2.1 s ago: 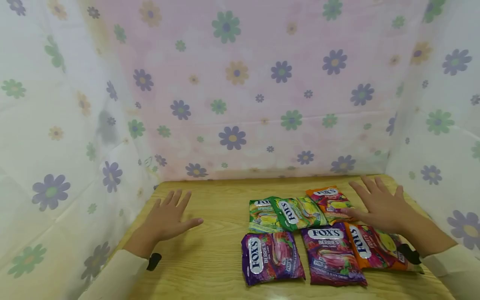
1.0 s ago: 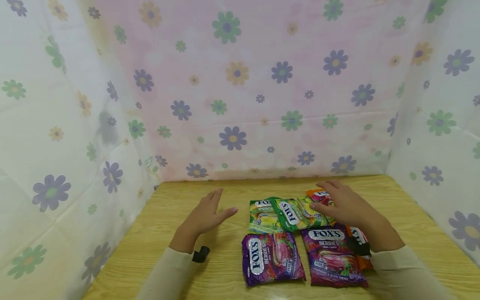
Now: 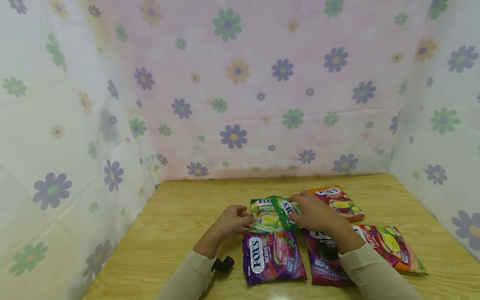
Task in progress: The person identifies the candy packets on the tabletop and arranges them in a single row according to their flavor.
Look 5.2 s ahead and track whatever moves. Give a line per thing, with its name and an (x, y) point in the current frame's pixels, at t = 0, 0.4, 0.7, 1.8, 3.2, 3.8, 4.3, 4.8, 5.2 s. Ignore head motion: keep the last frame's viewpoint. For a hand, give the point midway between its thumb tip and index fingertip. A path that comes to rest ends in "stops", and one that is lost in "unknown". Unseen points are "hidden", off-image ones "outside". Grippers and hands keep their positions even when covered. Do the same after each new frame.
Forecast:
green Fox's candy packet: (265, 216) (266, 216) (266, 214) (257, 201) (230, 188) (214, 186) (200, 189) (193, 195) (189, 197)
left hand: (246, 213) (251, 215) (253, 211) (237, 197) (208, 188) (193, 186) (179, 187) (172, 194) (166, 199)
right hand: (282, 208) (281, 213) (281, 212) (274, 207) (241, 193) (225, 191) (212, 195) (205, 205) (202, 208)

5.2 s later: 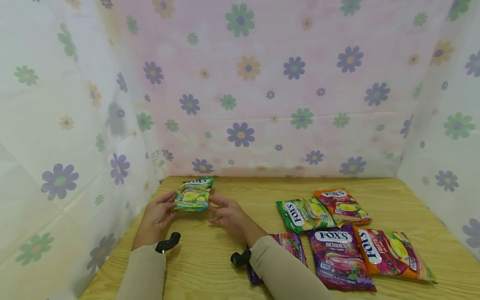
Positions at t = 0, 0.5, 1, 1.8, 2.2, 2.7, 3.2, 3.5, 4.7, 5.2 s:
left hand: (171, 195) (171, 200) (171, 204) (168, 201) (163, 198) (185, 184) (247, 195) (267, 204) (298, 229) (293, 228)
right hand: (207, 206) (209, 208) (209, 209) (210, 209) (210, 208) (216, 202) (258, 188) (278, 188) (295, 196) (296, 199)

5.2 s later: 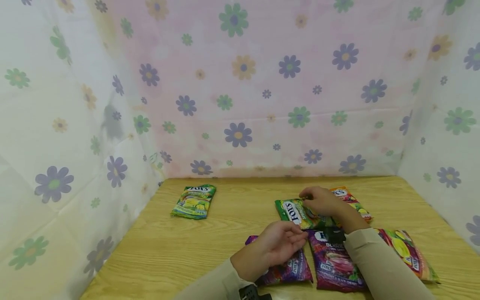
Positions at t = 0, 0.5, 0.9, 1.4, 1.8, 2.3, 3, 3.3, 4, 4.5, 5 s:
green Fox's candy packet: (304, 213) (304, 210) (300, 209) (298, 209) (295, 207) (288, 203) (280, 191) (272, 182) (246, 175) (238, 179) (231, 185)
left hand: (292, 229) (283, 220) (274, 213) (277, 216) (274, 213) (267, 204) (255, 192) (246, 185) (227, 177) (218, 179) (211, 184)
right hand: (295, 199) (295, 199) (295, 198) (295, 197) (296, 194) (295, 191) (288, 186) (280, 179) (256, 177) (247, 184) (239, 193)

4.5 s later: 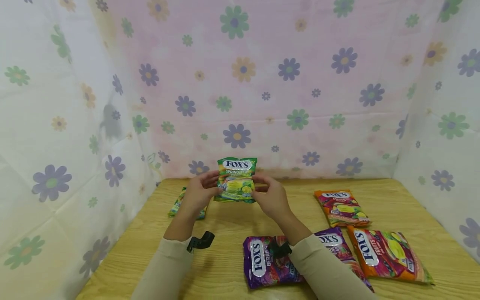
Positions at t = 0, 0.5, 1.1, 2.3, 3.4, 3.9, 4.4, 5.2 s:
green Fox's candy packet: (237, 180) (230, 186) (226, 195) (224, 205) stops
left hand: (216, 180) (209, 185) (206, 193) (203, 203) (203, 205) (203, 205) (217, 201) (243, 218)
right hand: (246, 185) (238, 194) (233, 200) (231, 208) unknown

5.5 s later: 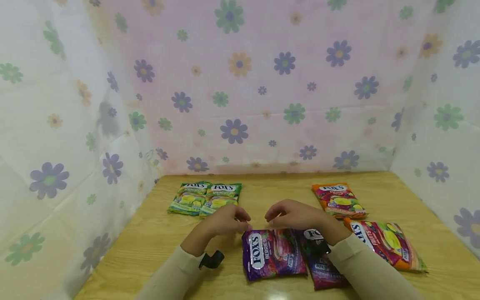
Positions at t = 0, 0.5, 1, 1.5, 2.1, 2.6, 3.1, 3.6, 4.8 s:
purple Fox's berries candy packet: (275, 253) (275, 253) (273, 253) (270, 250) (270, 245) (269, 235) (266, 216) (266, 201) (260, 195)
left hand: (246, 223) (246, 234) (245, 234) (245, 227) (247, 224) (249, 224) (246, 213) (249, 211) (237, 197)
right hand: (263, 221) (262, 226) (262, 227) (261, 230) (265, 225) (265, 216) (271, 200) (272, 191) (273, 192)

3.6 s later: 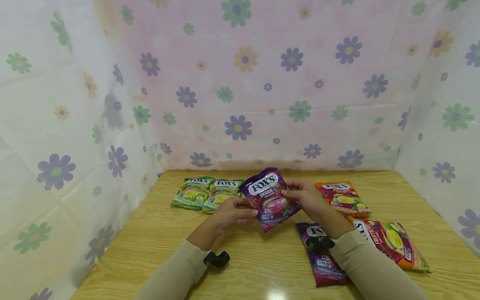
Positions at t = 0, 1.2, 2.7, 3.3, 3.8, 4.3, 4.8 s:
purple Fox's berries candy packet: (269, 198) (264, 192) (260, 197) stops
left hand: (252, 208) (240, 193) (233, 191) (232, 191) (231, 191) (233, 191) (245, 193)

